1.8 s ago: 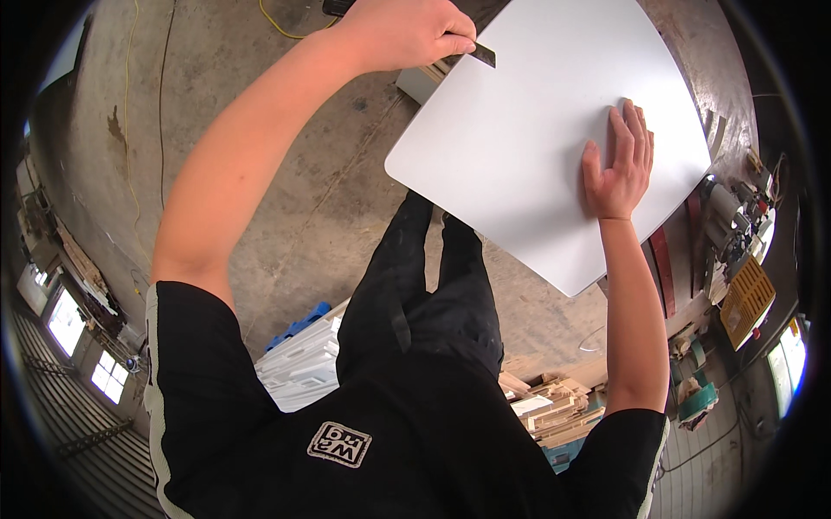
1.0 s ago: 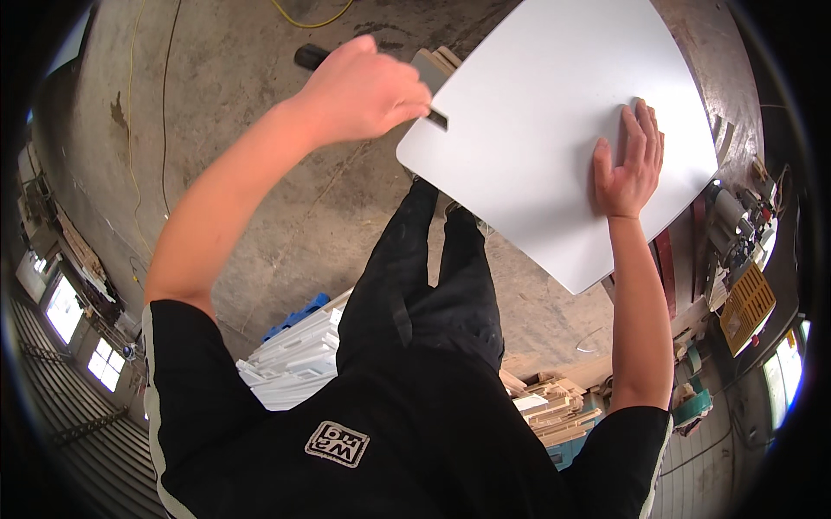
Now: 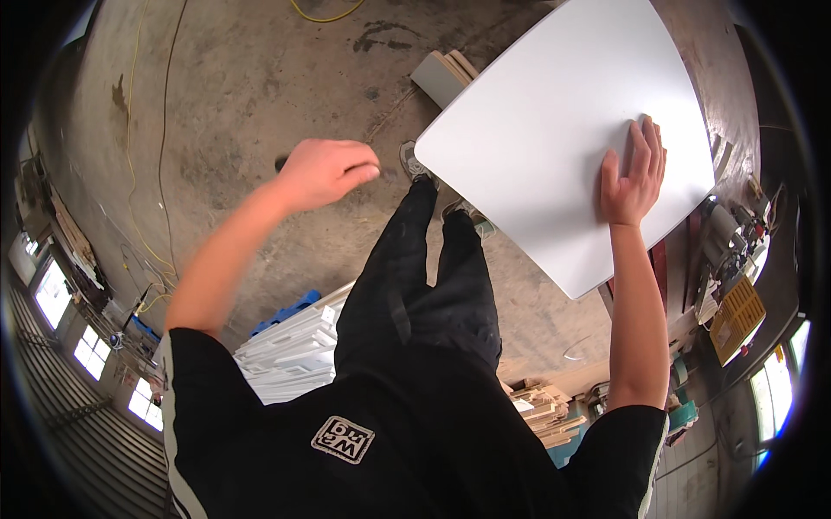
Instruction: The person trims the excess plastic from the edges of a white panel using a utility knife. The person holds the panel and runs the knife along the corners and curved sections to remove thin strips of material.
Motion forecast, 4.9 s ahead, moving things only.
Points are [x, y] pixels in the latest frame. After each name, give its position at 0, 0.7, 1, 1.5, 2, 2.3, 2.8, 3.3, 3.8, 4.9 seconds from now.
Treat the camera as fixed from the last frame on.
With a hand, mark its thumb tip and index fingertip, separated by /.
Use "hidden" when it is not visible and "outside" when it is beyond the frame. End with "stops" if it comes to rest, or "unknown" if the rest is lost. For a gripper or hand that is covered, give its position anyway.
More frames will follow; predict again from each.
white panel with rounded corners: hidden [583, 138] [583, 136] [586, 137] [585, 139] [588, 138] [582, 143] [588, 151] [593, 159] [584, 146]
black utility knife: [357, 169] [438, 109] [399, 188] [423, 185] [421, 150] [413, 161] [460, 183] [416, 156] [528, 249] [431, 162]
left hand: [373, 175]/[365, 167] [435, 112]/[456, 113] [400, 186]/[418, 182] [425, 181]/[437, 177] [422, 155]/[432, 150] [429, 163]/[427, 158] [459, 182]/[469, 177] [422, 149]/[429, 141] [528, 249]/[539, 247] [436, 160]/[445, 156]

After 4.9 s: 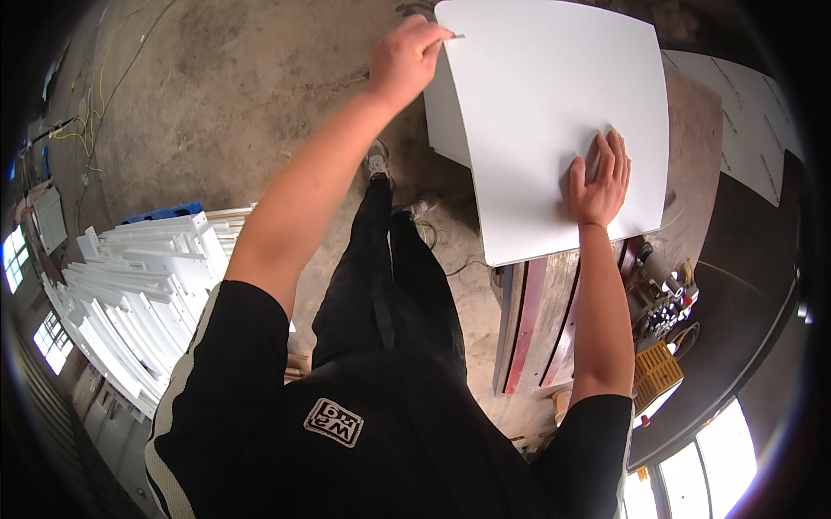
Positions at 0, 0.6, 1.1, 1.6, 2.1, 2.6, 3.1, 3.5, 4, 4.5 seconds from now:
black utility knife: [434, 39] [478, 274] [415, 7] [421, 20] [417, 13] [463, 196] [462, 201] [378, 8] [413, 222] [431, 212]
left hand: [438, 42]/[449, 40] [477, 271]/[491, 271] [424, 0]/outside [426, 17]/[438, 12] [429, 13]/[443, 8] [470, 199]/[483, 200] [485, 198]/[469, 202] outside [443, 216]/[439, 217] [465, 208]/[454, 213]

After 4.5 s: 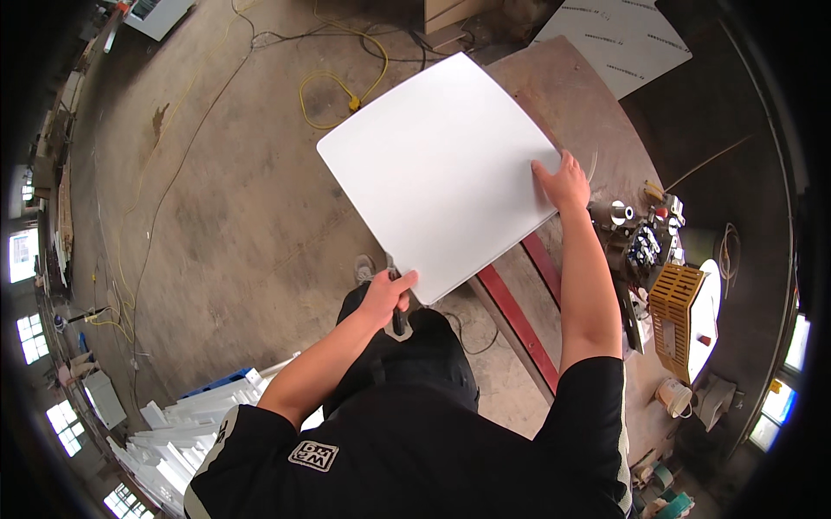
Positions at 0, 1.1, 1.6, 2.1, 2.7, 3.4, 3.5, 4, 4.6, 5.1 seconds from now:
white panel with rounded corners: [439, 173] [447, 147] [447, 145] [447, 143] [430, 149] stops
black utility knife: [395, 288] [346, 114] [275, 210] [311, 132] [343, 107] [352, 113] [350, 115] [283, 153] [346, 119] [344, 118]
left hand: [415, 273]/[412, 281] [356, 130]/[359, 127] [288, 206]/[286, 208] [299, 139]/[308, 143] [334, 105]/[325, 110] [347, 110]/[337, 102] [344, 113]/[334, 105] [282, 150]/[280, 144] [336, 117]/[330, 109] [336, 116]/[328, 106]
right hand: [535, 165]/[564, 155] [484, 249]/[486, 273] [440, 152]/[466, 133] [447, 155]/[474, 137] [432, 152]/[465, 135] [432, 146]/[462, 134] stops

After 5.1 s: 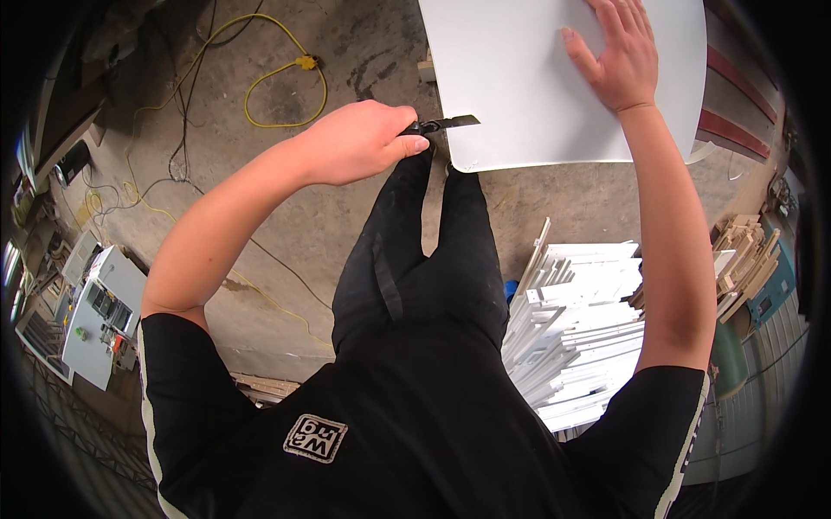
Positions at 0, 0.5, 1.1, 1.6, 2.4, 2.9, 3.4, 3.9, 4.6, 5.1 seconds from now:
white panel with rounded corners: [564, 52] [563, 54] [564, 54] [565, 51] [569, 40] [580, 43] [579, 33] [585, 31] [616, 70] [620, 78]
black utility knife: [427, 127] [426, 114] [433, 151] [439, 176] [505, 175] [585, 163] [653, 159] [578, 201] [622, 151] [610, 156]
left hand: [422, 143]/[385, 144] [424, 135]/[388, 137] [429, 167]/[398, 165] [439, 193]/[409, 193] [512, 189]/[490, 197] [591, 178]/[574, 181] [655, 174]/[636, 177] [589, 209]/[578, 199] [641, 136]/[635, 144] [631, 142]/[622, 147]
right hand: [570, 34]/outside [570, 36]/outside [571, 36]/outside [571, 35]/outside [570, 35]/outside [546, 30]/outside [526, 21]/outside [536, 21]/outside [661, 162]/[660, 123] [650, 162]/[651, 132]

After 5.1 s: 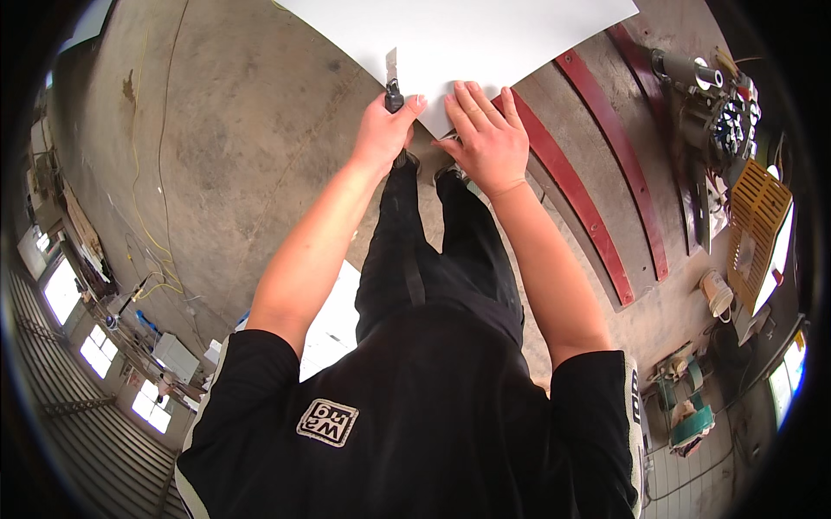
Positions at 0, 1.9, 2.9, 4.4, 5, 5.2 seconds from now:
white panel with rounded corners: [448, 32] outside outside stops
black utility knife: [393, 96] [356, 186] outside outside outside outside
left hand: [423, 95]/[417, 108] [351, 180]/[364, 181] outside outside outside outside
right hand: [439, 140]/[451, 98] [490, 33]/[492, 6] outside stops

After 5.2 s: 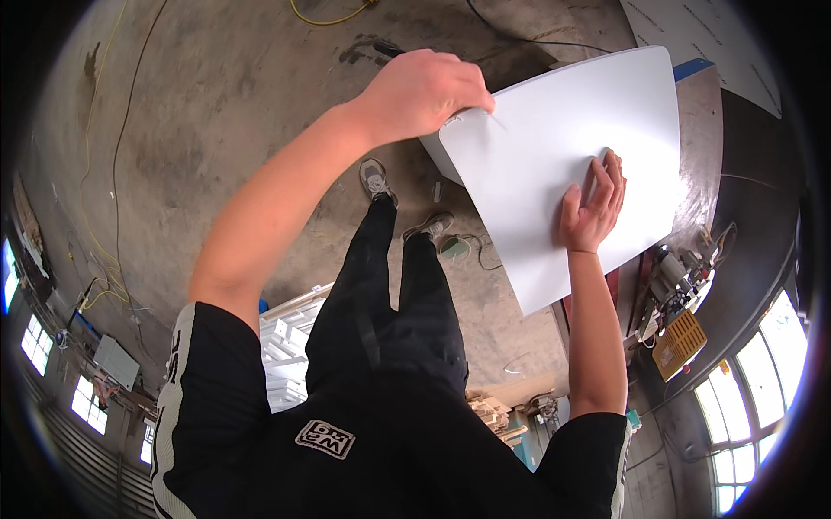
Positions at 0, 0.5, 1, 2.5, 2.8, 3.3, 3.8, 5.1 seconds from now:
white panel with rounded corners: [574, 166] [574, 165] [572, 168] [566, 179] [573, 186] [576, 192] stops
black utility knife: [474, 101] [432, 114] [429, 120] [419, 154] [457, 177] [479, 242] [514, 312] [518, 318]
left hand: [456, 105]/[480, 109] [422, 125]/[443, 120] [424, 134]/[437, 124] [433, 163]/[428, 151] [459, 180]/[470, 176] [485, 247]/[494, 243] [519, 315]/[529, 314] [520, 315]/[530, 316]
right hand: [575, 187]/[592, 159] [574, 188]/[592, 159] [573, 181]/[592, 155] [584, 209]/[600, 181] stops

